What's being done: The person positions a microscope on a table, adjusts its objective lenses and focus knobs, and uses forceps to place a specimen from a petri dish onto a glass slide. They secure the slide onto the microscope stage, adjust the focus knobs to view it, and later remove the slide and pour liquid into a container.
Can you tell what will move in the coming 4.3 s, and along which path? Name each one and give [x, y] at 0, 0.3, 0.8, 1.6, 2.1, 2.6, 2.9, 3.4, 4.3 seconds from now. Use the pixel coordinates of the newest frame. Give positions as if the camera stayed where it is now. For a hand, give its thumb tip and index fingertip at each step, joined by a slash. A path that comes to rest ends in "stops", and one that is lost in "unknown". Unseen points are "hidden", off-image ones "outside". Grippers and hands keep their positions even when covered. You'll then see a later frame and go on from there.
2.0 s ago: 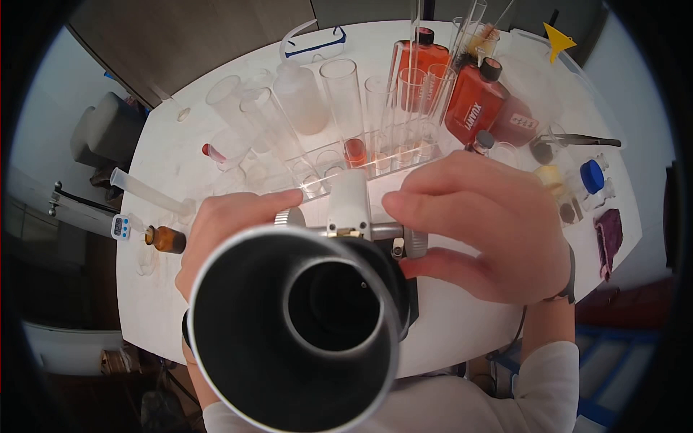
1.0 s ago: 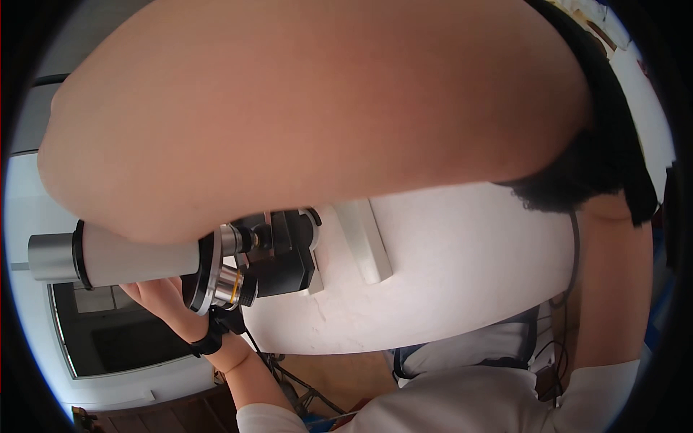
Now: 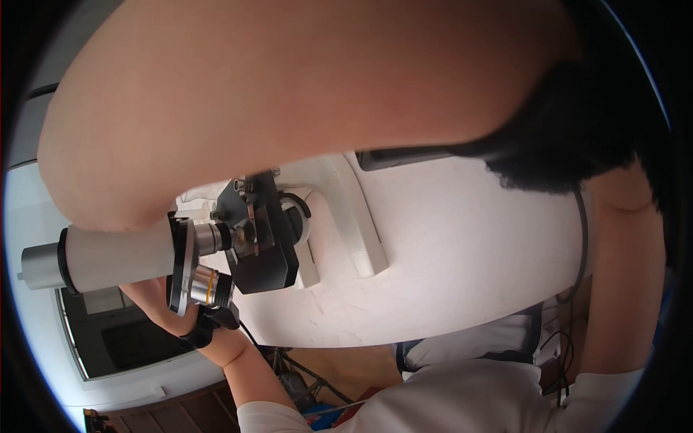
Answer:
silver microscope focus knob: hidden hidden hidden hidden hidden [122, 228] [125, 226] [97, 211] [99, 212]
left hand: [137, 250]/[131, 235] [135, 248]/[131, 232] [126, 248]/[126, 232] [128, 247]/[113, 228] [135, 256]/[121, 237] [130, 271]/[117, 247] [136, 272]/[119, 249] [136, 290]/[112, 252] [143, 290]/[98, 231]
right hand: [323, 181]/[281, 161] [335, 183]/[298, 164] [331, 190]/[300, 168] [330, 205]/[301, 184] [157, 236]/[115, 224] [144, 259]/[109, 218] [152, 260]/[104, 229] [109, 214]/[105, 183] [111, 224]/[87, 201]

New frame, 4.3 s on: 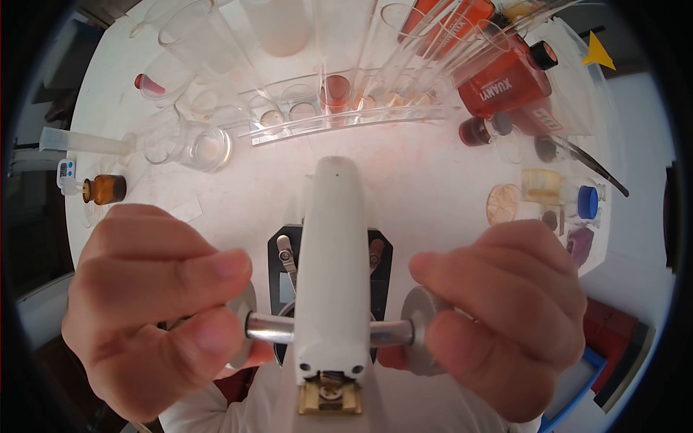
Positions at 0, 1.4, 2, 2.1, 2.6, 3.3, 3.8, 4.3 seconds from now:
silver microscope focus knob: [422, 327] [429, 337] [429, 327] [428, 328] [434, 316] [435, 314] [431, 331] [432, 327]
left hand: [257, 367]/[248, 338] [265, 387]/[247, 257] [270, 381]/[244, 269] [269, 383]/[241, 279] [249, 354]/[241, 319] [258, 348]/[225, 290] [281, 358]/[235, 265] [294, 393]/[225, 255]
right hand: [409, 330]/[446, 323] [396, 318]/[437, 288] [388, 316]/[441, 301] [389, 317]/[446, 306] [394, 301]/[404, 306] [383, 330]/[431, 312] [375, 358]/[448, 287] [366, 371]/[439, 263]

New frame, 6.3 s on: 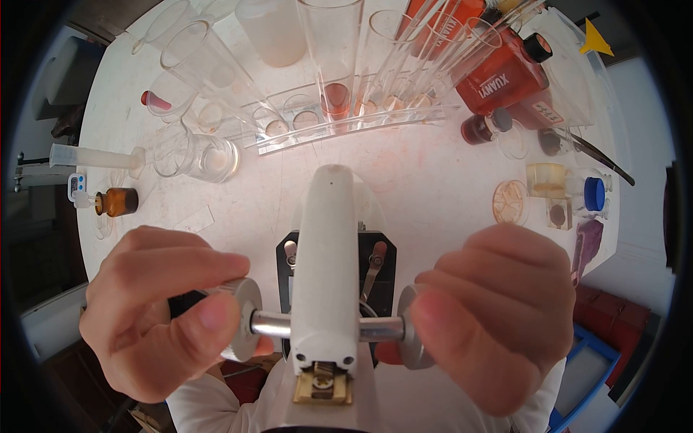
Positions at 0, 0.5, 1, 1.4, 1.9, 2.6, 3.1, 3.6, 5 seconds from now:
left hand: [266, 334]/[230, 293] [257, 336]/[219, 274] [279, 333]/[248, 314] [282, 380]/[234, 261] [283, 395]/[226, 271] [276, 322]/[290, 297] [277, 329]/[288, 318] [287, 336]/[283, 311] [287, 324]/[289, 304]

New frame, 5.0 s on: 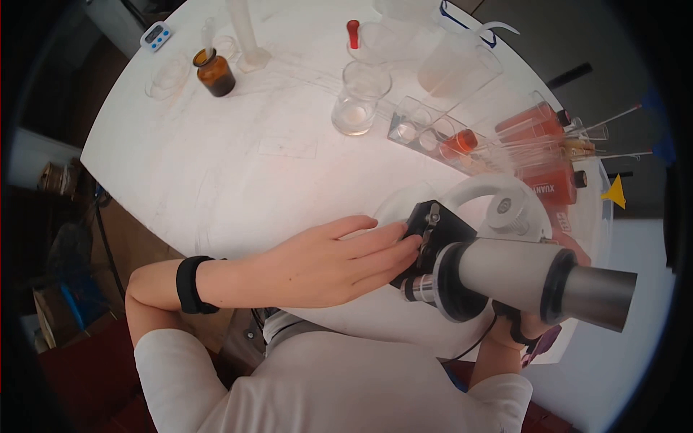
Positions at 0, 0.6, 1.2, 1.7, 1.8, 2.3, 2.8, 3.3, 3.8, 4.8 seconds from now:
silver microscope focus knob: [506, 212] [506, 212] [455, 219] [460, 218] [460, 218] [457, 217] [454, 218] [442, 220] stops
silver microscope focus knob: hidden [538, 270] [552, 259] [552, 246] [551, 246] [548, 246] [546, 247] [545, 256] [548, 252] [548, 263]
left hand: [373, 274]/[404, 252] [356, 258]/[374, 261] [346, 256]/[354, 265] unknown
right hand: [533, 267]/[557, 235] [519, 263]/[547, 242] [530, 250]/[560, 235] [529, 247]/[563, 233] [529, 248]/[563, 233] [528, 257]/[561, 238] [533, 259]/[551, 236] [540, 242]/[547, 246] [537, 252]/[556, 244] [529, 245]/[552, 239]

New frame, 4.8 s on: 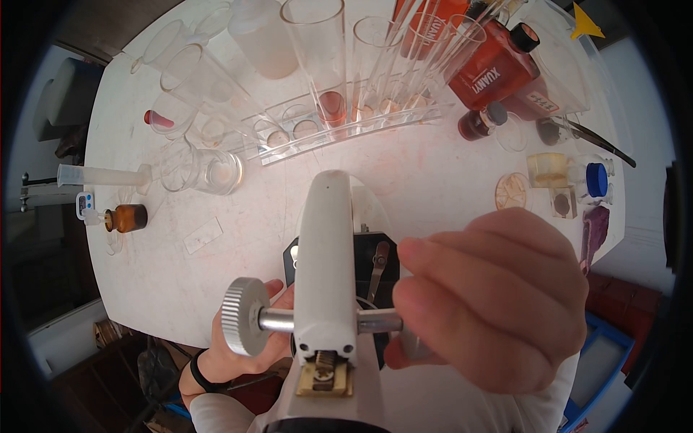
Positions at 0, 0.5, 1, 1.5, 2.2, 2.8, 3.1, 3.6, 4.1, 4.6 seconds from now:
silver microscope focus knob: [412, 340] [416, 330] [419, 325] [414, 320] [413, 324] [413, 325] [413, 325] [409, 335] [401, 321] [400, 315]
left hand: [276, 301]/[303, 293] [280, 306]/[304, 293] [289, 312]/[307, 294] [279, 308]/[304, 294] [278, 309]/[304, 295] [275, 322]/[292, 321] [273, 320]/[293, 319] [281, 319]/[298, 311] [291, 327]/[303, 316] [288, 329]/[303, 315]
right hand: [376, 304]/[412, 292] [365, 349]/[410, 279] [354, 384]/[417, 252] [378, 396]/[420, 262] [376, 385]/[409, 261] [372, 382]/[409, 264] [369, 375]/[408, 263] [392, 304]/[404, 279] [377, 312]/[385, 316] [364, 319]/[383, 312]

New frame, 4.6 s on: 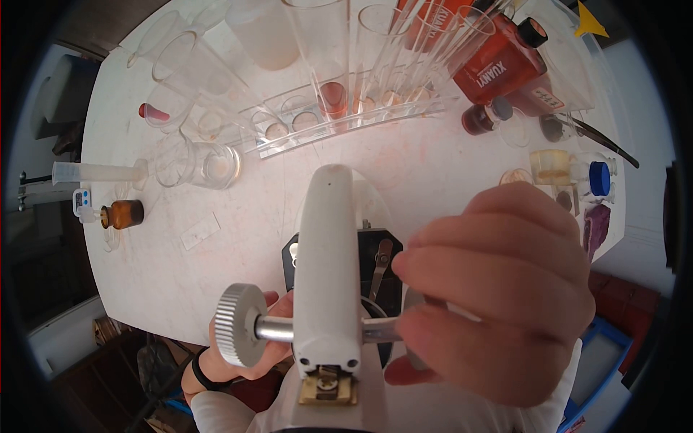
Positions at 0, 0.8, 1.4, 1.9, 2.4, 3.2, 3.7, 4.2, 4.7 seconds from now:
silver microscope focus knob: [417, 320] [429, 336] [428, 333] [426, 335] [426, 336] [425, 337] [425, 338] [425, 326] [424, 328]
left hand: [289, 326]/[304, 313] [279, 319]/[294, 313] [278, 311]/[291, 305] [278, 311]/[291, 304] [278, 311]/[289, 306] [276, 311]/[287, 307] stops
right hand: [376, 323]/[403, 319] [375, 367]/[425, 283] [371, 371]/[418, 266] [357, 354]/[411, 275] [348, 360]/[420, 276] [357, 351]/[416, 273] [350, 365]/[419, 276] [381, 395]/[428, 263] [387, 416]/[417, 261]

